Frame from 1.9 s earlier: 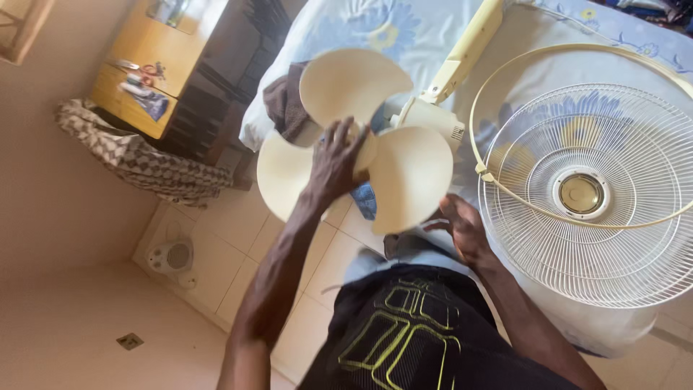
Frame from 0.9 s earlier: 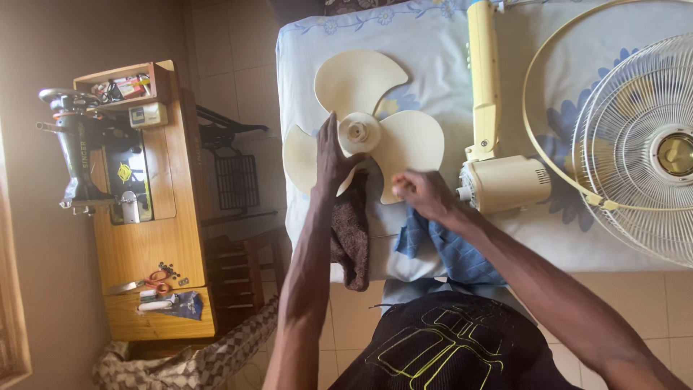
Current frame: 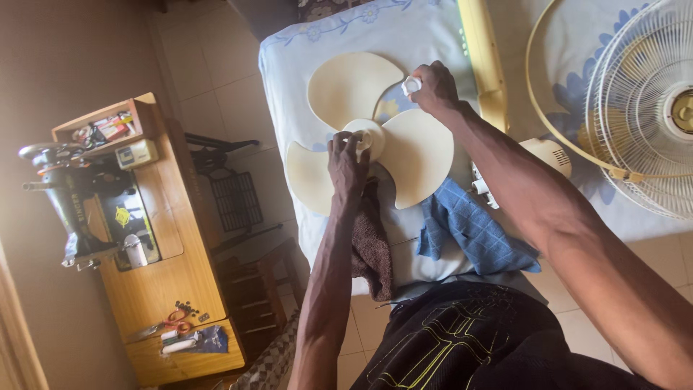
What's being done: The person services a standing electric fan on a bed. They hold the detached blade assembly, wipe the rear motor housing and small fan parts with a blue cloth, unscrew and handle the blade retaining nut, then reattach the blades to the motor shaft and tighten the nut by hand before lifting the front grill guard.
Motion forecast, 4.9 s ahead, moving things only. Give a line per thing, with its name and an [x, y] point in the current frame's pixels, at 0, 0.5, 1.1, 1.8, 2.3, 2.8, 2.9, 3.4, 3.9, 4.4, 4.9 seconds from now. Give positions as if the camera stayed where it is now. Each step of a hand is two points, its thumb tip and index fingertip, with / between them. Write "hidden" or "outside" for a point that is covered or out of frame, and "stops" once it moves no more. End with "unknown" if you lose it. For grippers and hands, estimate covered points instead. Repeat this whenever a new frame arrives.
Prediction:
cream three-blade fan propeller: [364, 141] [364, 151] [352, 138] [329, 139] stops
white plastic retaining nut: [412, 86] [403, 107] stops
small round cream blade cap: [362, 140] [356, 150] [372, 137] [371, 124] [347, 119] stops
fan motor with green control column: [496, 121] [496, 121] [496, 121] [496, 121] [496, 121] [496, 121] [496, 121] [496, 121] [496, 121] [496, 121] [471, 139]
cream plastic guard rim ring: [639, 70] [639, 70] [639, 70] [639, 70] [654, 80] [671, 87] outside outside outside outside outside
left hand: [367, 151]/[361, 134] [340, 147]/[347, 149] [360, 130]/[370, 137] [373, 118]/[375, 114] [567, 200]/[556, 196] [616, 198]/[589, 199] [637, 211]/[605, 209] [635, 211]/[611, 220] [527, 201]/[517, 203] [467, 160]/[453, 157] [476, 137]/[475, 148]
right hand: [403, 93]/[409, 69] [425, 127]/[424, 123] [418, 137]/[417, 133] [496, 246]/[492, 230] outside outside outside outside outside [623, 157]/[650, 134] [511, 215]/[549, 182]

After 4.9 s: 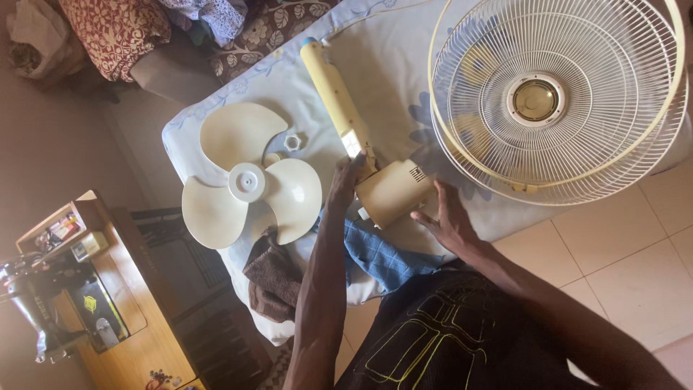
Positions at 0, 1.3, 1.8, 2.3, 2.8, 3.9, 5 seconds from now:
fan motor with green control column: [361, 155] [358, 129] [362, 136] [365, 139] [363, 141] [358, 148] [341, 151]
blue checked cloth: [381, 257] [381, 257] [398, 227] [397, 246] [387, 255] [415, 221] [331, 178]
left hand: [364, 152]/[373, 160] [374, 127]/[344, 131] [388, 193]/[369, 181] [380, 239]/[374, 234] [380, 248]/[373, 237] [395, 205]/[347, 177] [385, 224]/[338, 188]
right hand: [412, 214]/[436, 177] [422, 184]/[415, 163] [409, 180]/[409, 164] [414, 186]/[409, 163] [411, 235]/[413, 218] [420, 197]/[399, 187] [354, 163]/[336, 162]

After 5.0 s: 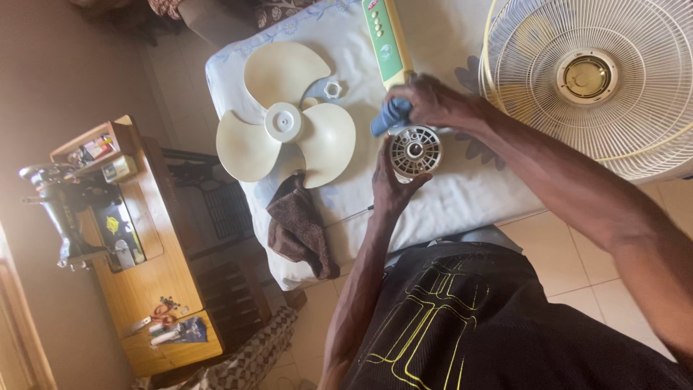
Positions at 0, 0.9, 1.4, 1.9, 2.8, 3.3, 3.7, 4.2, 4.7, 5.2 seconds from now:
white plastic retaining nut: [334, 89] [334, 89] [334, 89] [334, 89] [334, 89] [345, 87] [354, 85] [399, 179] [434, 173] [508, 166]
blue checked cloth: [392, 115] [393, 215] [376, 195] [370, 206] stops
left hand: [430, 179]/[389, 136] [411, 235]/[400, 208] [392, 182]/[365, 163] [441, 169]/[382, 129] [440, 180]/[384, 131] [354, 86]/[345, 63] [361, 80]/[356, 62] [413, 188]/[395, 162] [448, 192]/[432, 163] [508, 195]/[500, 164]
right hand: [410, 111]/[393, 107] [394, 231]/[384, 208] [439, 148]/[438, 134] [377, 52]/[381, 57] [386, 69]/[390, 71] [461, 167]/[457, 160] [460, 178]/[461, 166] [415, 190]/[405, 163] [447, 190]/[443, 158] [502, 176]/[506, 163]

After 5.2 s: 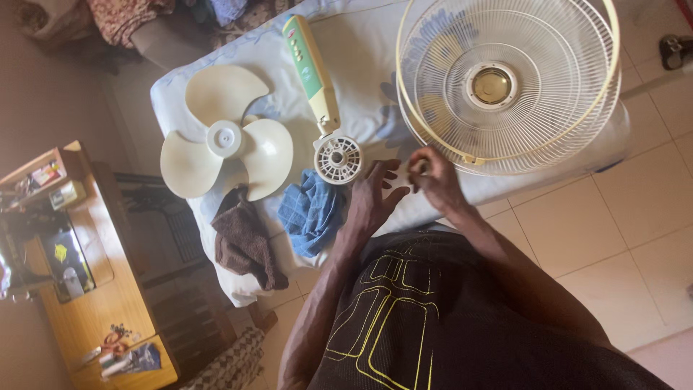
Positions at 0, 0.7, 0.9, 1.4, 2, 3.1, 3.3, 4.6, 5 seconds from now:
cream plastic guard rim ring: [508, 57] [491, 67] [489, 71] [494, 78] [525, 50] [519, 44] [527, 44] [522, 59] [522, 59]
front wire grill with gold hub: [492, 86] [485, 94] [483, 97] [482, 102] [512, 79] [501, 76] stops
rear wire grill with perforated hub: hidden [498, 94] [495, 96] [491, 104] [514, 77] outside [274, 22] [348, 144] [340, 144]
left hand: [407, 190]/[397, 163] [426, 125]/[416, 127] [420, 133]/[409, 131] [411, 138]/[415, 141] [428, 130]/[425, 121] [288, 132]/[262, 116] [276, 161]/[256, 146] [287, 254]/[282, 230] [291, 251]/[280, 224]
right hand: [406, 174]/[410, 163] [566, 155]/[568, 157] [559, 163]/[559, 158] [554, 167]/[552, 159] [622, 140]/[622, 132] [592, 127]/[589, 118] [602, 119]/[588, 124] [476, 96]/[455, 95] [469, 117]/[453, 119]

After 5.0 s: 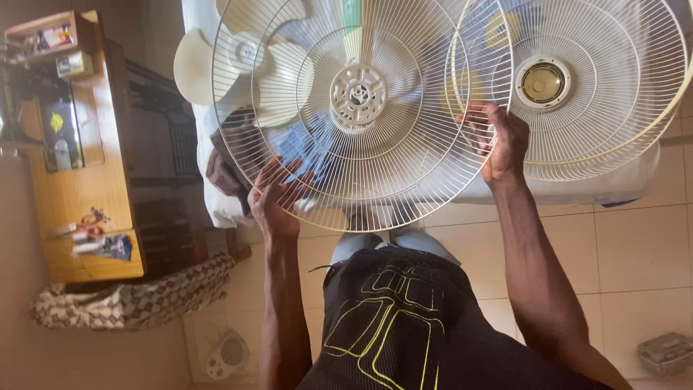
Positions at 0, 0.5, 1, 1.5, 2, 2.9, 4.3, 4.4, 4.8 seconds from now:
rear wire grill with perforated hub: [358, 94] [328, 51] [345, 87] [351, 100] [327, 96] [338, 112] [354, 106] stops
left hand: [281, 184]/[279, 157] [260, 160]/[252, 128] [276, 176]/[273, 151] [259, 160]/[266, 143] [234, 162]/[245, 139] [217, 159]/[233, 132] [298, 186]/[295, 168] [292, 181]/[295, 174] [277, 164]/[252, 158]
right hand: [493, 107]/[476, 105] [410, 150]/[416, 134] [413, 190]/[417, 170] [437, 193]/[436, 167] [464, 98]/[450, 97] [466, 140]/[457, 115] [464, 136]/[459, 113] [464, 133]/[459, 110] [466, 109]/[464, 112]

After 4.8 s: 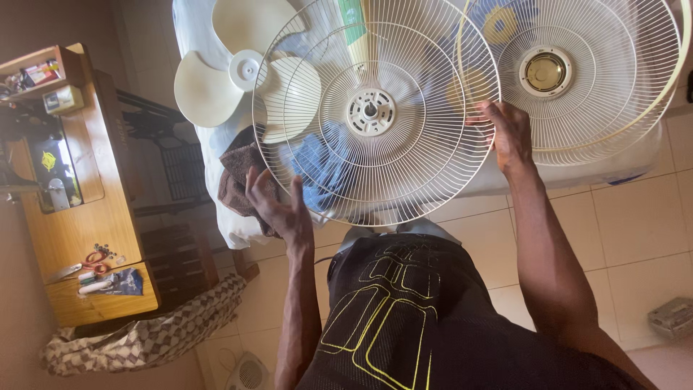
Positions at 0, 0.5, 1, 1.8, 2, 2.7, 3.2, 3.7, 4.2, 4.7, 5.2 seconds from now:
white plastic retaining nut: hidden hidden [408, 130] [372, 104] [367, 108] stops
left hand: [300, 177]/[274, 174] [377, 128]/[363, 101] [376, 122]/[365, 105] [372, 123]/[361, 103] [376, 122]/[361, 97] [368, 120]/[353, 106] [354, 117]/[354, 99] [356, 117]/[355, 97] [356, 120]/[355, 100] [356, 117]/[356, 98] [370, 121]/[357, 101]
right hand: [483, 104]/[478, 106] [492, 109]/[491, 118] [395, 135]/[399, 117] [369, 94]/[366, 90] [370, 100]/[365, 92] [373, 116]/[354, 99] [368, 128]/[370, 99] [390, 111]/[383, 101] [398, 113]/[384, 105] [388, 118]/[379, 106] [372, 124]/[360, 99]

